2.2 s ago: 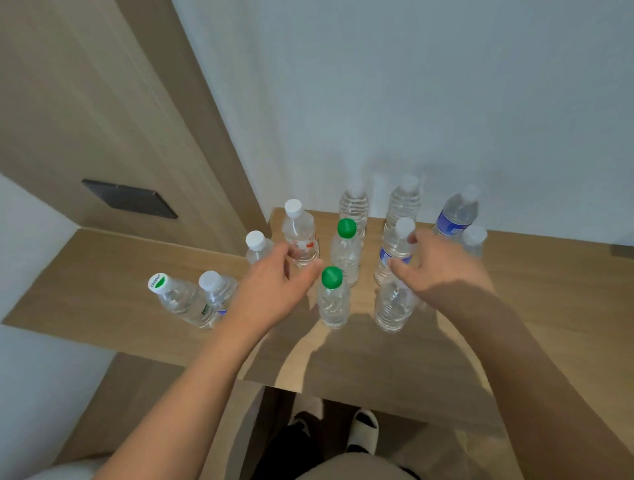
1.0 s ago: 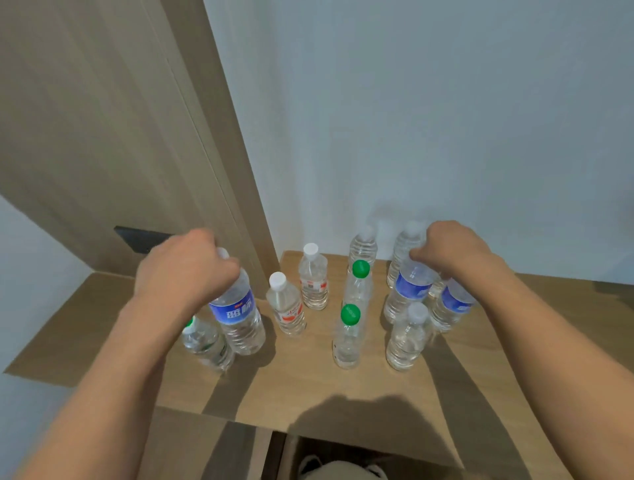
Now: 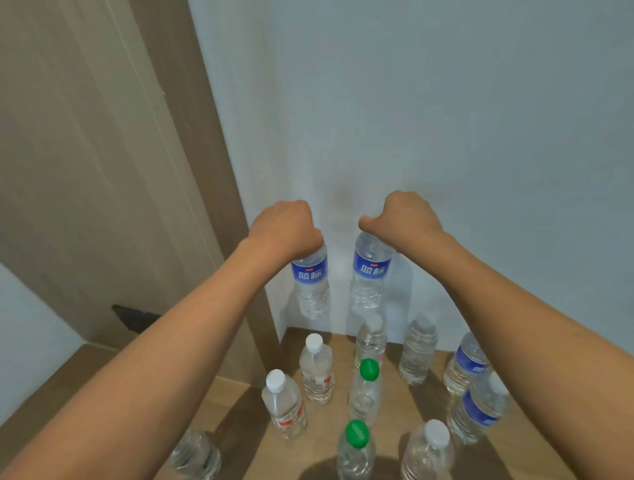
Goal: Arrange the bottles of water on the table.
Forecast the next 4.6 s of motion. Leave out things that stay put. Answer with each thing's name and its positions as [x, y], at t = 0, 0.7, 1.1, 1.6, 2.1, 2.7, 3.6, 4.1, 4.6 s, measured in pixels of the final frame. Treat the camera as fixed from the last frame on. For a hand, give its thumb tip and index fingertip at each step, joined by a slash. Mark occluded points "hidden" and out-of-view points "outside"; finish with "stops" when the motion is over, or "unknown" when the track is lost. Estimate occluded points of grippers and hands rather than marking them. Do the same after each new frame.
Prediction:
blue-label water bottle: [310, 274] [303, 307] [297, 313] [302, 314] stops
blue-label water bottle: [371, 268] [343, 304] [326, 313] [324, 318] [325, 317] [333, 314] stops
blue-label water bottle: [478, 408] [478, 408] [478, 408] [478, 408] [478, 408] [478, 408] [478, 408] [493, 413] [498, 318]
blue-label water bottle: [468, 362] [468, 362] [468, 362] [468, 362] [468, 362] [468, 362] [485, 357] [581, 381] [565, 317]
left hand: [310, 227]/[300, 227] [301, 283]/[299, 278] [299, 289]/[293, 286] [305, 292]/[297, 292] [303, 292]/[298, 291] [315, 277]/[303, 269] [430, 343]/[422, 335] [515, 392]/[497, 368] [511, 278]/[495, 269]
right hand: [365, 222]/[389, 227] [335, 273]/[351, 273] [321, 281]/[332, 283] [309, 311]/[331, 301] [317, 287]/[332, 290] [384, 278]/[387, 268] [473, 341]/[479, 327] [557, 339]/[571, 338] [542, 275]/[561, 275]

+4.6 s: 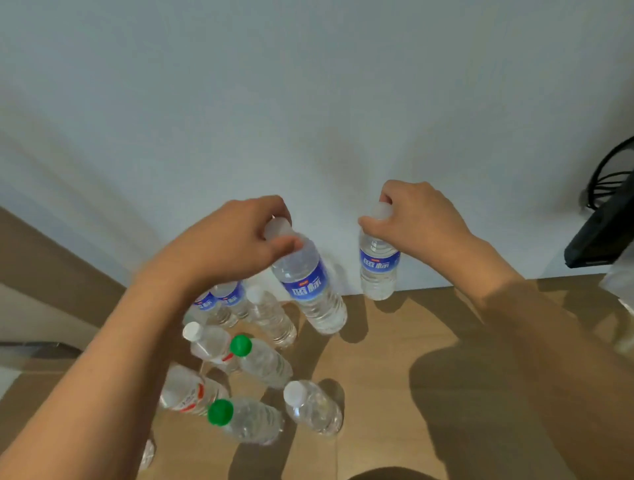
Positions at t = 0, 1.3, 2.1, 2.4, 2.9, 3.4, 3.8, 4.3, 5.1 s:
blue-label water bottle: [306, 279] [230, 277] [247, 290] [247, 289] [242, 280] stops
blue-label water bottle: [379, 258] [252, 269] [264, 284] stops
red-label water bottle: [191, 392] [191, 392] [191, 392] [191, 392] [191, 392] [191, 392] [186, 391] [191, 390] [173, 334]
red-label water bottle: [212, 345] [212, 345] [212, 345] [212, 345] [212, 345] [212, 345] [207, 353] [208, 354] [200, 324]
left hand: [302, 237]/[291, 229] [232, 255]/[226, 246] [245, 276]/[242, 264] [246, 274]/[243, 263] [214, 271]/[210, 254] [128, 346]/[121, 327] [157, 375]/[145, 357] [165, 374]/[152, 375] [152, 312]/[142, 305]
right hand: [363, 217]/[385, 211] [247, 242]/[266, 236] [251, 264]/[269, 256] [253, 264]/[269, 255] [257, 260]/[267, 251] [180, 323]/[175, 302] [195, 336]/[183, 323] [199, 333]/[191, 322] [183, 301]/[192, 292]

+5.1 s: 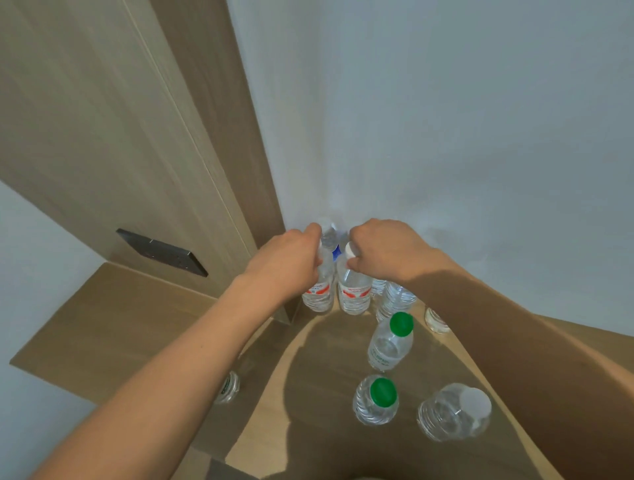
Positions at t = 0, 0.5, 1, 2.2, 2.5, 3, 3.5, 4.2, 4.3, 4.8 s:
red-label water bottle: [318, 284] [322, 283] [321, 284] [315, 263] stops
ribbed unlabeled water bottle: [395, 301] [395, 301] [395, 301] [411, 298] [398, 293] [388, 293] [387, 293] [384, 274] stops
ribbed unlabeled water bottle: [437, 320] [437, 320] [437, 320] [469, 299] [460, 302] [427, 295] [421, 296] [422, 297] [419, 283] [419, 283]
left hand: [318, 255]/[312, 244] [315, 250]/[319, 236] [315, 254]/[319, 235] [413, 276]/[410, 258] [396, 272]/[390, 259] [384, 270]/[381, 259] [383, 269]/[382, 256] [371, 263]/[370, 266] [371, 287]/[366, 290] [393, 404]/[377, 371]
right hand: [349, 254]/[358, 247] [348, 249]/[352, 246] [341, 248]/[349, 246] [471, 274]/[478, 273] [461, 279]/[466, 276] [431, 269]/[435, 265] [420, 269]/[422, 254] [427, 279]/[433, 270] [414, 301]/[416, 282] [396, 332]/[395, 313]

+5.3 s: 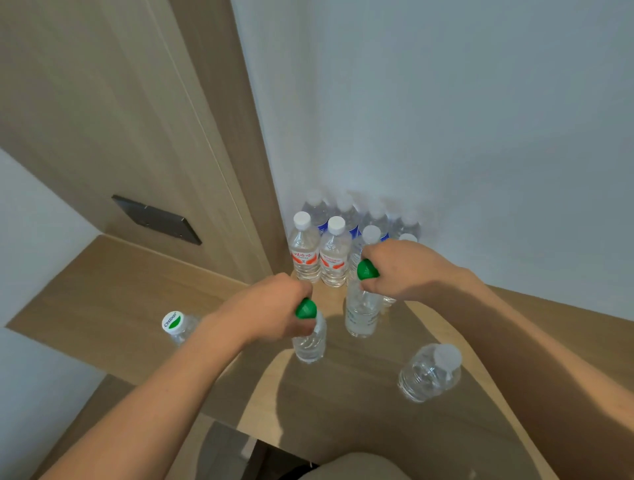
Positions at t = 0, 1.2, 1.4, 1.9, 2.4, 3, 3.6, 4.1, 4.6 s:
green-capped water bottle: [309, 333] [298, 273] [298, 275] [299, 275] [293, 274] [295, 272] [290, 260] stops
green-capped water bottle: [364, 300] [333, 284] [333, 284] [329, 279] [321, 275] [324, 278] [325, 259] stops
water bottle with white-and-green cap: [183, 328] [183, 328] [183, 328] [183, 328] [183, 328] [183, 328] [201, 332] [216, 336] [298, 341]
left hand: [312, 318]/[299, 308] [301, 235]/[283, 244] [301, 234]/[283, 242] [304, 242]/[290, 249] [294, 238]/[283, 246] [295, 246]/[284, 244] [236, 264]/[223, 258] [190, 314]/[182, 317] [298, 310]/[281, 307]
right hand: [362, 277]/[372, 268] [332, 263]/[345, 255] [332, 260]/[345, 252] [323, 254]/[342, 253] [312, 243]/[335, 251] [312, 249]/[336, 249] [263, 292]/[269, 267] [254, 305]/[261, 272] [379, 330]/[401, 314]

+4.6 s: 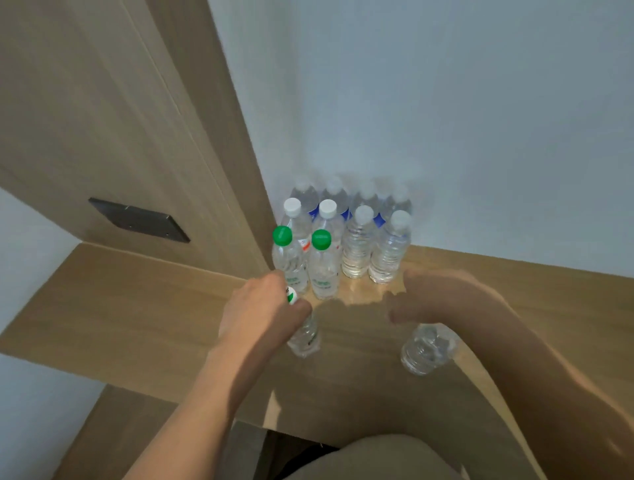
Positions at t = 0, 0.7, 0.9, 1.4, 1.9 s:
water bottle with white-and-green cap: [302, 329] [366, 298] [367, 282] [374, 265] [372, 266]
clear white-capped water bottle: [428, 347] [456, 330] [437, 296] [413, 264] [412, 259]
left hand: [301, 297]/[284, 296] [353, 267]/[338, 268] [357, 254]/[341, 255] [370, 251]/[359, 248] [371, 251]/[364, 245]
right hand: [383, 309]/[404, 291] [431, 303]/[431, 295] [416, 282]/[422, 272] [400, 258]/[406, 244] [395, 252]/[405, 239]

